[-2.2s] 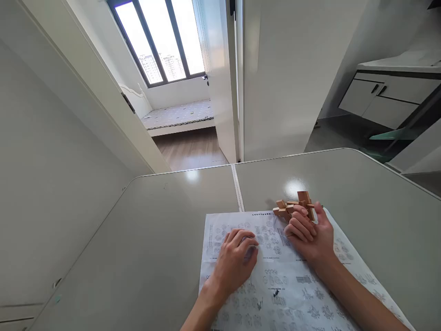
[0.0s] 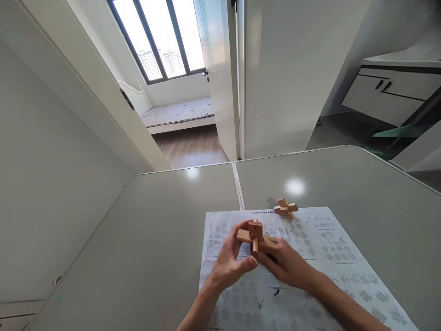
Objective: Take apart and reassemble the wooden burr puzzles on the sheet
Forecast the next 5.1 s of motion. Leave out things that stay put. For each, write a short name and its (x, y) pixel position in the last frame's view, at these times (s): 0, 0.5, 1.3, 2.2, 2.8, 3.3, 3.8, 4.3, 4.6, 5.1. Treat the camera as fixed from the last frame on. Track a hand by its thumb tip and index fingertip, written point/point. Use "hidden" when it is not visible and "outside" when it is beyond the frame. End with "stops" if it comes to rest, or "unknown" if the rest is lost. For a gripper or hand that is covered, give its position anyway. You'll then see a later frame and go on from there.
flat brown notched puzzle piece: (256, 230) (255, 237) (250, 232) (252, 232) (252, 229) (248, 228) (246, 223) (245, 223) (241, 232) (219, 217)
flat brown slotted puzzle piece: (255, 246) (254, 253) (249, 245) (249, 246) (249, 242) (246, 241) (244, 236) (244, 235) (248, 219) (254, 210)
flat brown notched puzzle piece: (260, 242) (259, 248) (252, 238) (251, 237) (251, 236) (253, 237) (253, 234) (254, 235) (254, 229) (259, 218)
left hand: (257, 265)/(255, 223) (269, 266)/(252, 224) (268, 265)/(242, 218) (268, 276)/(242, 219) (261, 259)/(245, 218) (255, 255)/(240, 218) (251, 244)/(245, 218) (249, 245)/(243, 220) (244, 234)/(245, 231) (220, 215)/(223, 214)
right hand: (254, 253)/(264, 265) (253, 262)/(258, 272) (260, 232)/(270, 252) (259, 232)/(269, 254) (258, 232)/(271, 253) (259, 232)/(275, 257) (260, 229)/(276, 256) (259, 229)/(275, 256) (262, 227)/(277, 251) (265, 222)/(269, 237)

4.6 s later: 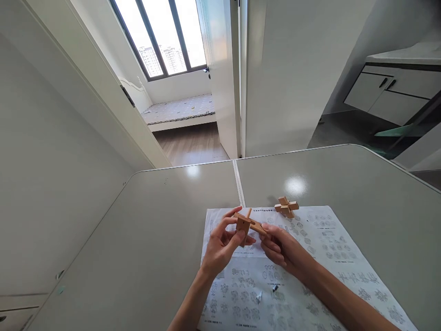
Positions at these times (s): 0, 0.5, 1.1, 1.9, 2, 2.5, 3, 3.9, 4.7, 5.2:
flat brown notched puzzle piece: (242, 229) (219, 214) (217, 215) (217, 216) (216, 216) (212, 221) stops
flat brown slotted puzzle piece: (248, 216) (255, 208) (252, 211) (245, 228) (245, 231) (249, 239) (240, 231) (236, 230) (237, 224) (239, 232)
flat brown notched puzzle piece: (254, 226) (259, 215) (257, 217) (250, 232) (249, 233) (254, 242) (254, 240) (254, 239) (257, 219) (248, 224)
left hand: (244, 231)/(245, 228) (221, 212)/(223, 211) (218, 215)/(217, 212) (214, 214)/(214, 209) (223, 219)/(225, 215) (249, 270)/(252, 221) (239, 254)/(244, 218) (235, 253)/(239, 215) (249, 237)/(230, 208) (249, 247)/(238, 218)
right hand: (262, 224)/(277, 248) (265, 219)/(269, 235) (263, 222)/(268, 237) (260, 240)/(268, 253) (260, 241)/(268, 253) (263, 247)/(267, 255) (264, 245)/(270, 254) (265, 244)/(269, 254) (265, 227)/(272, 241) (254, 239)/(265, 250)

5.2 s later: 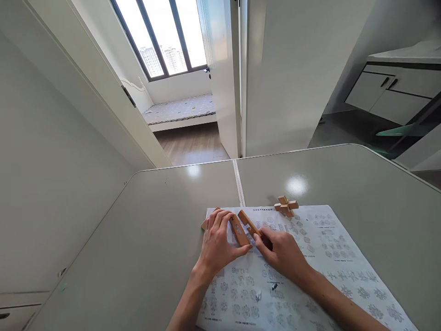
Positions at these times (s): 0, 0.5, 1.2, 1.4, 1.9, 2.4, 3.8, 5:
flat brown notched puzzle piece: (205, 224) (205, 224) (205, 224) (205, 224) (208, 219) (210, 216) stops
flat brown slotted puzzle piece: (238, 231) (239, 231) (239, 238) (234, 226) hidden hidden (215, 218) (215, 218)
flat brown notched puzzle piece: (248, 223) (246, 228) (247, 231) (241, 229) (234, 220) (236, 216) (227, 219) (227, 219)
pale chunky wooden burr puzzle: (286, 206) (286, 206) (286, 206) (286, 206) (286, 206) (286, 206) (282, 205) (249, 236)
left hand: (248, 245)/(237, 217) (247, 246)/(237, 221) (247, 244)/(254, 224) (239, 247)/(250, 226) (224, 236)/(233, 213) (232, 230)/(243, 218) (235, 225)/(238, 223) (257, 251)/(253, 224)
right hand: (254, 237)/(265, 249) (255, 237)/(264, 251) (255, 239)/(263, 253) (254, 238)/(263, 252) (253, 237)/(262, 252) (256, 229)/(268, 246) (277, 205)/(273, 217) (253, 246)/(259, 265)

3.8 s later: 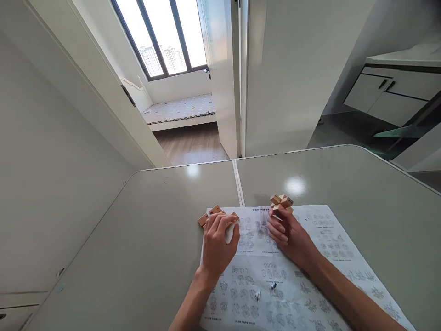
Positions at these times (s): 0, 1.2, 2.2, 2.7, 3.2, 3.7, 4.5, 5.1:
pale chunky wooden burr puzzle: (281, 205) (248, 236) (247, 232) (250, 237) (250, 238) (252, 243) (248, 240) (254, 250)
left hand: (234, 225)/(238, 223) (257, 251)/(253, 223) (258, 248)/(249, 220) (261, 254)/(255, 226) (261, 256)/(256, 226) (270, 265)/(258, 227) (267, 264)/(254, 222) (272, 275)/(264, 236)
right hand: (277, 205)/(272, 217) (253, 246)/(258, 264) (254, 237)/(256, 252) (257, 240)/(263, 264) (258, 239)/(264, 267) (266, 241)/(276, 275) (253, 248)/(253, 261) (253, 255)/(253, 267)

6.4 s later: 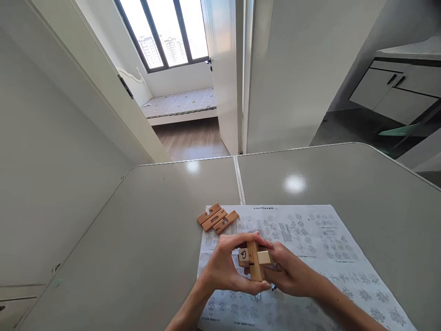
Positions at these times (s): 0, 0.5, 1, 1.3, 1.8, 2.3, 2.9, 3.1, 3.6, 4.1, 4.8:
pale chunky wooden burr puzzle: (254, 258) (253, 247) (256, 249) (257, 248) (254, 245) (254, 240) (254, 236) (254, 234) (253, 234) (255, 236) (262, 255)
left hand: (273, 294)/(271, 247) (274, 283)/(263, 229) (275, 288)/(266, 231) (271, 275)/(263, 226) (267, 275)/(259, 226) (267, 266)/(253, 222) (267, 258)/(254, 229) (264, 253)/(252, 227) (263, 250)/(250, 228) (267, 257)/(251, 226) (281, 296)/(272, 234)
right hand: (255, 267)/(259, 279) (256, 252)/(253, 257) (258, 251)/(250, 251) (256, 247)/(251, 249) (254, 247)/(247, 246) (255, 241)/(245, 239) (255, 239)/(250, 244) (255, 238)/(251, 243) (255, 239)/(252, 247) (256, 240)/(253, 246) (261, 255)/(253, 258)

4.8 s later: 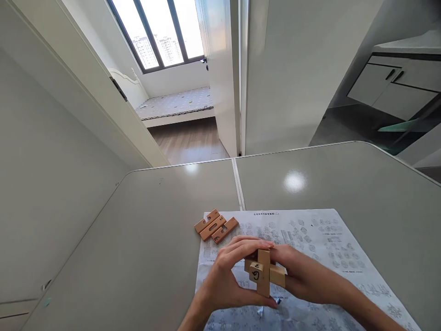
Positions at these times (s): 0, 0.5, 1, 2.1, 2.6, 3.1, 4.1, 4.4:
pale chunky wooden burr puzzle: (264, 272) (274, 307) outside outside outside (265, 322) outside outside
left hand: (286, 322)/(275, 249) outside/(291, 282) outside/(276, 305) outside/(264, 303) outside/(252, 274) outside/(254, 279) outside/(260, 293) outside/(255, 291)
right hand: (263, 271)/(255, 274) (275, 307)/(264, 322) (253, 321)/(238, 316) (300, 320)/(254, 322) unknown

